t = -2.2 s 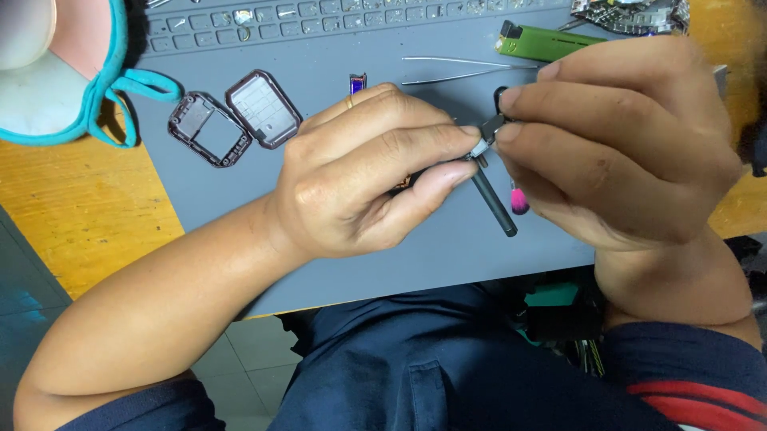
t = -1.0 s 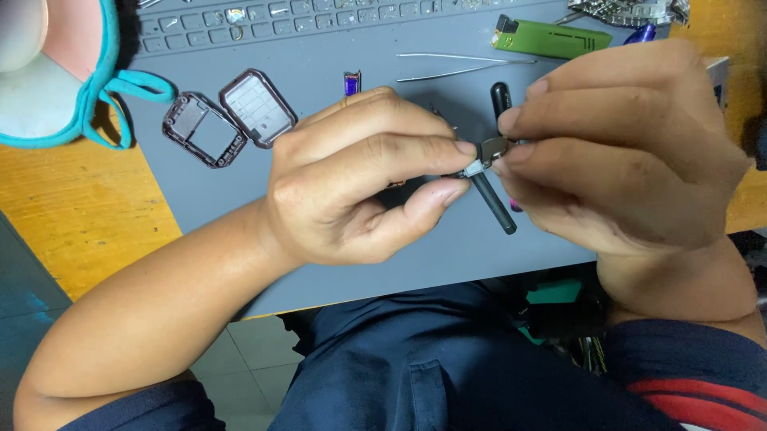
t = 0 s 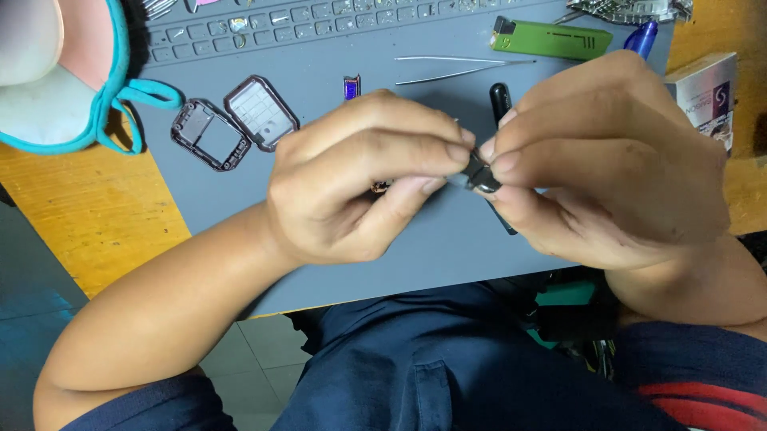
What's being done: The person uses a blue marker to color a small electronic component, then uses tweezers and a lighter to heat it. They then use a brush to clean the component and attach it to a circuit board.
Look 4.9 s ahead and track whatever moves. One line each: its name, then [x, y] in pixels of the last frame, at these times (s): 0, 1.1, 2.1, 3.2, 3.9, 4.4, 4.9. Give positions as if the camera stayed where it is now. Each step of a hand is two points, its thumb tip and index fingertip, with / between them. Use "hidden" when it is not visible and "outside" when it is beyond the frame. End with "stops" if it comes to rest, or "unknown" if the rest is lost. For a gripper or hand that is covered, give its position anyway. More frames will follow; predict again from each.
black plastic module with round motor: [478, 174] [464, 188] [469, 188] [474, 203] [443, 181] [455, 181] [452, 134]
left hand: [434, 172]/[458, 155] [446, 177]/[448, 169] [447, 185]/[456, 174] [436, 199]/[473, 196] [432, 166]/[463, 162] [422, 190]/[478, 159] [422, 144]/[451, 113]
right hand: [493, 178]/[504, 169] [474, 198]/[489, 189] [481, 188]/[500, 187] [469, 199]/[498, 203] [460, 168]/[467, 153] [488, 176]/[489, 161] [501, 133]/[502, 120]

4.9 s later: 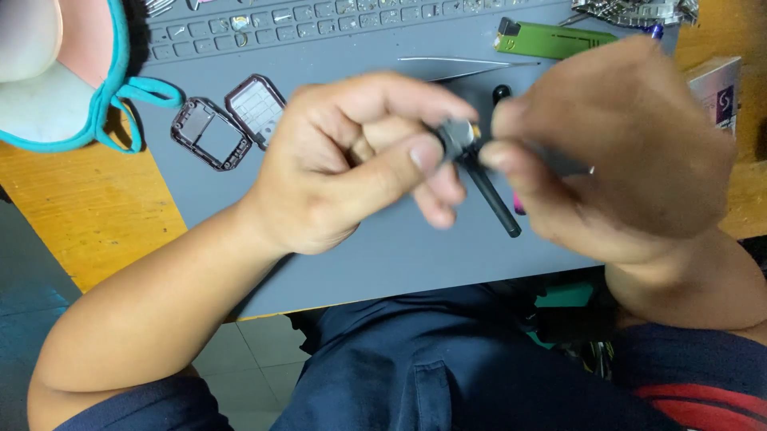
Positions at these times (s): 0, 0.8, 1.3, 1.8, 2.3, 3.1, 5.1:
black plastic module with round motor: [457, 139] [361, 31] [391, 55] [440, 115] [443, 128] [441, 124] [441, 164]
pink-bristled brush: [502, 96] [502, 96] [502, 96] [604, 127] [595, 112] [613, 118] [645, 160]
left hand: [426, 148]/[455, 117] [359, 55]/[368, 22] [392, 93]/[401, 17] [452, 146]/[437, 70] [457, 162]/[447, 84] [454, 173]/[446, 79] [418, 202]/[472, 134]
right hand: [506, 139]/[507, 125] [481, 76]/[482, 49] [505, 136]/[522, 94] [716, 180]/[651, 107] [655, 125]/[613, 99] [705, 172]/[647, 82] [681, 138]/[660, 137]

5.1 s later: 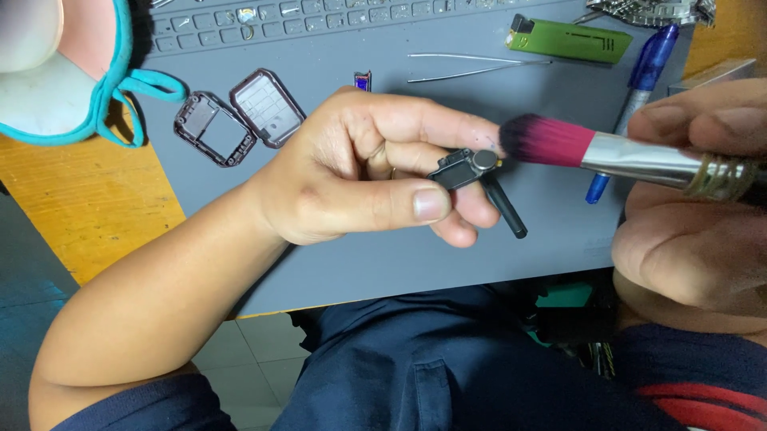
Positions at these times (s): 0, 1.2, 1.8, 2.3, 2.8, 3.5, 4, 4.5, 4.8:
black plastic module with round motor: [464, 169] [443, 129] [358, 131] [294, 133] [354, 152] [373, 164] [380, 174] [377, 173] [372, 171]
pink-bristled brush: [671, 168] hidden hidden [535, 87] stops
small rectangular component with blue face: [362, 81] hidden [322, 145] [363, 158] [326, 211] [318, 195] [342, 210] [337, 210] [331, 207]
left hand: [440, 207]/[496, 139] [454, 146]/[438, 93] [252, 135]/[256, 133] [296, 160]/[310, 99] [352, 180]/[366, 113] [386, 201]/[369, 129] [371, 193]/[370, 141] [383, 202]/[359, 147] [384, 205]/[351, 152]

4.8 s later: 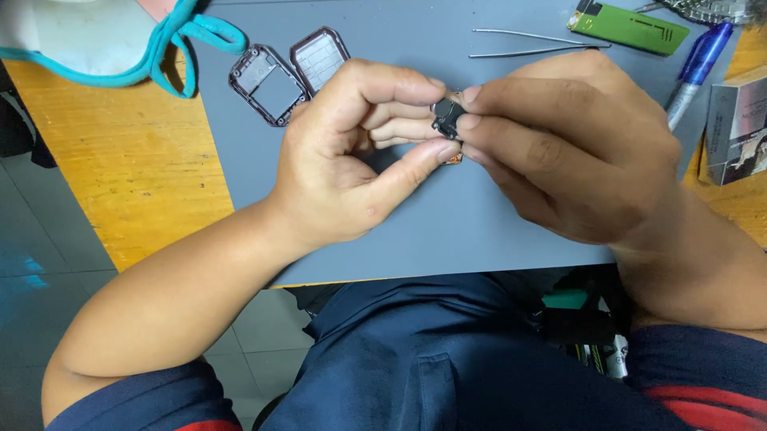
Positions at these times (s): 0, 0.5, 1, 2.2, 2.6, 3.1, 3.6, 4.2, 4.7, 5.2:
black plastic module with round motor: [447, 117] [468, 141] [472, 161] [468, 161] [469, 163] [468, 172] [465, 178] [468, 162] [474, 179] [476, 168]
left hand: [450, 158]/[430, 95] [443, 148]/[447, 126] [454, 163]/[464, 143] [444, 172]/[462, 139] [449, 160]/[465, 149] [449, 167]/[459, 159] [450, 173]/[461, 158] [454, 163]/[455, 150] [451, 177]/[453, 159] [454, 171]/[455, 152]
right hand: [475, 144]/[468, 129] [468, 155]/[498, 112] [488, 168]/[490, 148] [483, 166]/[489, 174] [486, 168]/[489, 145] [478, 180]/[486, 154] [484, 187]/[487, 170] [484, 163]/[481, 144] [479, 172]/[484, 161] [491, 168]/[475, 151]

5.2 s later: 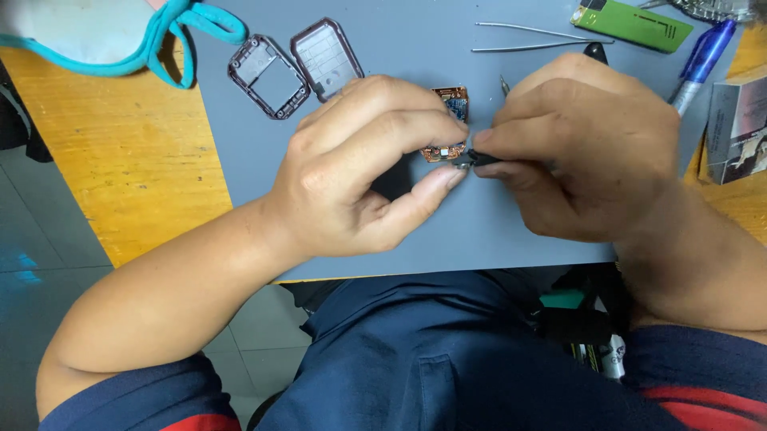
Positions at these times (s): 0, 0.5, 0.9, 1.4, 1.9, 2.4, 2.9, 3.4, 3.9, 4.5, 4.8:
black plastic module with round motor: [478, 158] [475, 150] [489, 138] [479, 141] [476, 138] [501, 89] [470, 110] [449, 125] [455, 106] [496, 84] [493, 86]
left hand: [456, 159]/[457, 140] [458, 153]/[449, 132] [460, 161]/[458, 129] [457, 144]/[460, 132] [441, 131]/[452, 124] [419, 115]/[431, 104] [441, 113]/[445, 99] [424, 129]/[436, 86] [412, 127]/[390, 119] [417, 133]/[455, 107] [413, 134]/[458, 108]
right hand: [492, 158]/[476, 142] [489, 129]/[474, 134] [493, 137]/[488, 110] [477, 140]/[485, 122] [480, 124]/[479, 121] [486, 85]/[488, 74] [466, 118]/[478, 83] [471, 141]/[460, 132] [476, 115]/[470, 113] [515, 91]/[512, 88] [512, 96]/[509, 89]

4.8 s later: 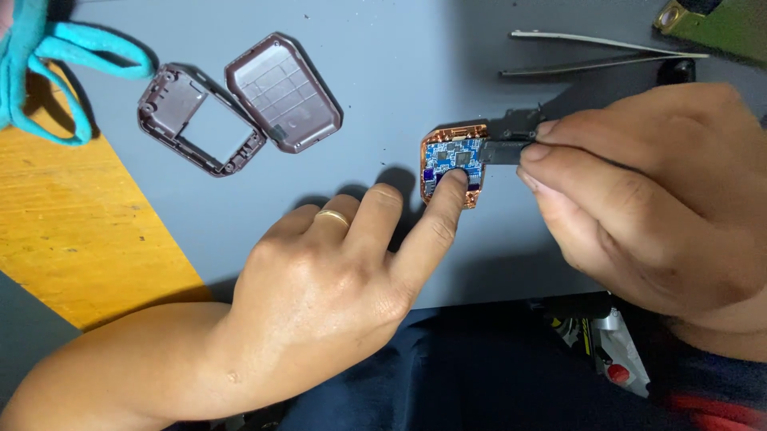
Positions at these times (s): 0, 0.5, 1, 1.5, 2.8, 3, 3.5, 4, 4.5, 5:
black plastic module with round motor: [508, 150] [488, 157] [460, 157] [460, 155] [468, 156] [471, 156] [469, 152] [467, 157] [464, 161] [447, 168]
left hand: [393, 218]/[456, 176] [453, 224]/[396, 247] [453, 224]/[430, 180] [462, 227]/[445, 160] [470, 226]/[460, 157] [471, 226]/[462, 158] [474, 226]/[470, 153] [430, 217]/[473, 152] [425, 212]/[469, 158] [427, 232]/[459, 176]
right hand: [536, 167]/[532, 159] [514, 180]/[510, 166] [486, 159]/[480, 161] [487, 151]/[482, 155] [501, 164]/[492, 155] [591, 178]/[578, 140] [553, 185]/[555, 129] [567, 133]/[489, 110] [535, 159]/[465, 118] [458, 126]/[468, 101]

